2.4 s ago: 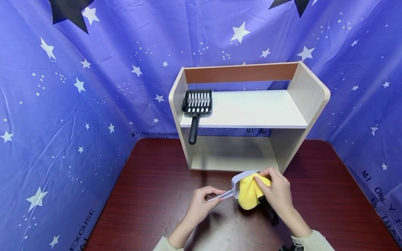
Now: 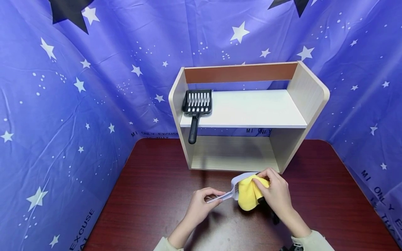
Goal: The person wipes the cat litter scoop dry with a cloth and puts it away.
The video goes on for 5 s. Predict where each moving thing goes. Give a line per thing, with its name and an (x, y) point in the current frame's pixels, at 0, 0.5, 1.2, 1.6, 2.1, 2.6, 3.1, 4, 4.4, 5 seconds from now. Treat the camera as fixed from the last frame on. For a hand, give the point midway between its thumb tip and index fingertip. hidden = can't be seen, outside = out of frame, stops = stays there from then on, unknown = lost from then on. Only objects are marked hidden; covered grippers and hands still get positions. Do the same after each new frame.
light purple litter scoop: (235, 188) (233, 188) (225, 186) (227, 190) (234, 198) (234, 200) (231, 199) (225, 189) (222, 187) (232, 197)
yellow and black cloth: (251, 192) (253, 190) (259, 185) (259, 182) (248, 183) (243, 187) (243, 187) (253, 194) (254, 195) (251, 190)
left hand: (227, 199) (223, 198) (208, 192) (209, 195) (216, 199) (217, 199) (213, 197) (207, 191) (205, 190) (213, 197)
right hand: (260, 180) (264, 179) (275, 176) (271, 177) (258, 182) (248, 187) (249, 189) (257, 186) (259, 187) (254, 186)

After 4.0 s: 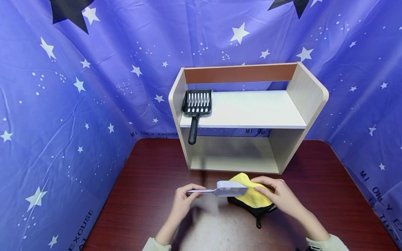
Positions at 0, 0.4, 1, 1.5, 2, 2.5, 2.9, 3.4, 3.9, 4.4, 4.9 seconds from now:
light purple litter scoop: (224, 189) (222, 187) (232, 197) (231, 198) (225, 191) (227, 192) (231, 196) (228, 196) (225, 190) (223, 186) (218, 178)
yellow and black cloth: (252, 195) (254, 195) (250, 191) (246, 189) (252, 195) (253, 188) (241, 183) (236, 184) (245, 186) (251, 193) (250, 196)
left hand: (206, 191) (205, 191) (213, 197) (212, 197) (207, 193) (209, 194) (213, 195) (212, 194) (208, 192) (205, 189) (199, 183)
right hand: (256, 186) (258, 187) (253, 186) (250, 190) (255, 188) (259, 181) (247, 184) (244, 189) (251, 186) (259, 187) (259, 187)

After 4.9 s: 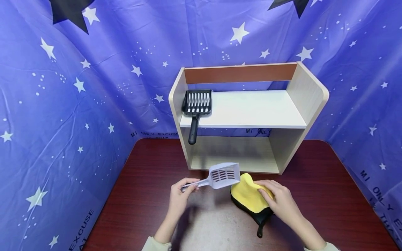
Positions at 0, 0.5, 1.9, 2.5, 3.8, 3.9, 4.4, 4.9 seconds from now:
light purple litter scoop: (218, 178) (219, 170) (226, 174) (228, 179) (225, 177) stops
yellow and black cloth: (251, 196) (243, 193) (244, 194) (247, 194) (249, 190) (247, 191) (241, 197) (242, 197)
left hand: (200, 183) (203, 183) (225, 197) (226, 201) (222, 199) (222, 197) (227, 198) (230, 200)
right hand: (260, 187) (254, 183) (249, 186) (253, 183) (256, 182) (254, 184) (243, 190) (246, 188)

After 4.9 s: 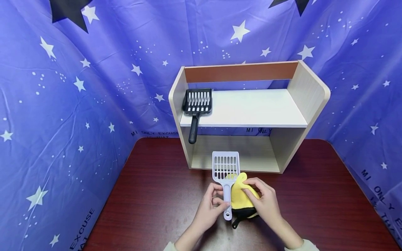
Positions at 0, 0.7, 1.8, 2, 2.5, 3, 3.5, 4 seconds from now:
light purple litter scoop: (226, 175) (232, 181) (239, 188) (238, 184) (229, 158) (227, 132) (225, 119) (225, 112)
yellow and black cloth: (242, 196) (253, 190) (262, 179) (264, 179) (258, 180) stops
left hand: (230, 199) (231, 205) (232, 212) (231, 207) (226, 182) (226, 154) (227, 137) (226, 132)
right hand: (246, 188) (258, 180) (270, 172) (272, 172) (272, 173) stops

